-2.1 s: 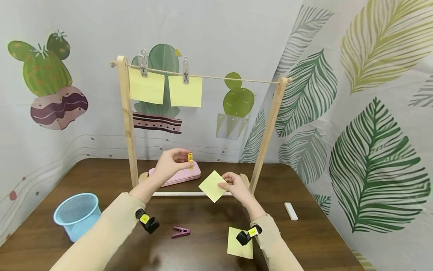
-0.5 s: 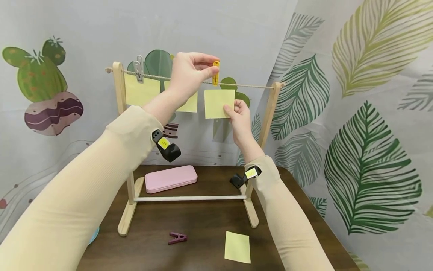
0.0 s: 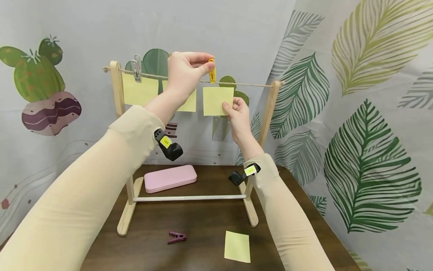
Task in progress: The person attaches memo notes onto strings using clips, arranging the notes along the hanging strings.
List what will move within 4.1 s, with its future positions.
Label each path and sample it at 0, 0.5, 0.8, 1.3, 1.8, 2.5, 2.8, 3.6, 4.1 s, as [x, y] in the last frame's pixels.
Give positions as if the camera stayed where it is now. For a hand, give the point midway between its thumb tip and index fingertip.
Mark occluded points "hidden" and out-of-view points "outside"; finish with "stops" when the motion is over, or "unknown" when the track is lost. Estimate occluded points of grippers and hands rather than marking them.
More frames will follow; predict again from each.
yellow clothespin: [212, 71] [212, 75] [213, 78] stops
left hand: [216, 60] [216, 63] [216, 66] [216, 69] [216, 70] [216, 67] [214, 68] [200, 114] [184, 148]
right hand: [227, 101] [226, 100] [225, 100] [223, 100] [223, 101] [223, 102] [225, 106] [232, 134] [229, 164]

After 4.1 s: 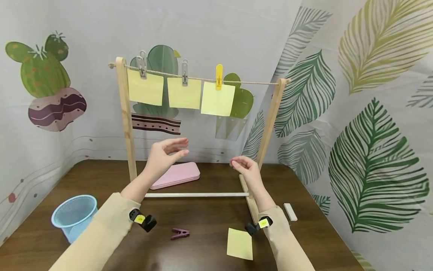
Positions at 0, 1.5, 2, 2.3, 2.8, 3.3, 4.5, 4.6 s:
purple clothespin: [181, 233] [181, 233] [181, 233] [181, 231] [181, 230] [180, 222] stops
yellow memo note: [239, 244] [239, 244] [239, 242] [236, 239] [231, 233] stops
left hand: [188, 145] [177, 209] [177, 229] [177, 234] [177, 234] [177, 226] stops
right hand: [233, 162] [229, 227] [230, 230] [229, 228] [226, 221] [227, 218] [232, 228] [232, 228]

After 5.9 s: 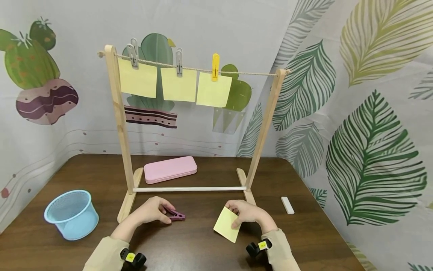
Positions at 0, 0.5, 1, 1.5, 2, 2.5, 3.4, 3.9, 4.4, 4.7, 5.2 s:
purple clothespin: [176, 215] [175, 211] [177, 206] [183, 194] [188, 181] [197, 160] [231, 125] [243, 95] [249, 68] [246, 63] [247, 67]
yellow memo note: [227, 224] [226, 222] [226, 216] [225, 205] [228, 189] [233, 174] [242, 131] [246, 111] [248, 98] [248, 95] [248, 94]
left hand: [173, 218] [173, 211] [177, 205] [182, 193] [189, 179] [203, 160] [235, 124] [249, 92] [255, 61] [253, 52] unknown
right hand: [230, 222] [227, 219] [228, 214] [228, 203] [232, 187] [237, 171] [249, 129] [254, 107] [256, 96] [257, 93] [256, 91]

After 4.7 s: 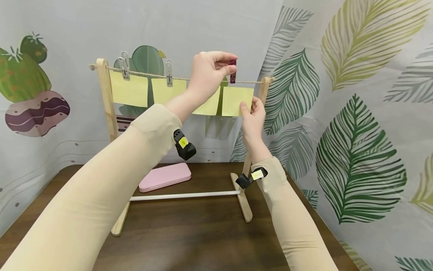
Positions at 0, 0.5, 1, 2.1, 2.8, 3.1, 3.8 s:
purple clothespin: [233, 72] [233, 75] [234, 78] stops
right hand: [245, 99] [245, 97] [244, 97] [242, 95] [242, 95] [242, 96] [240, 107]

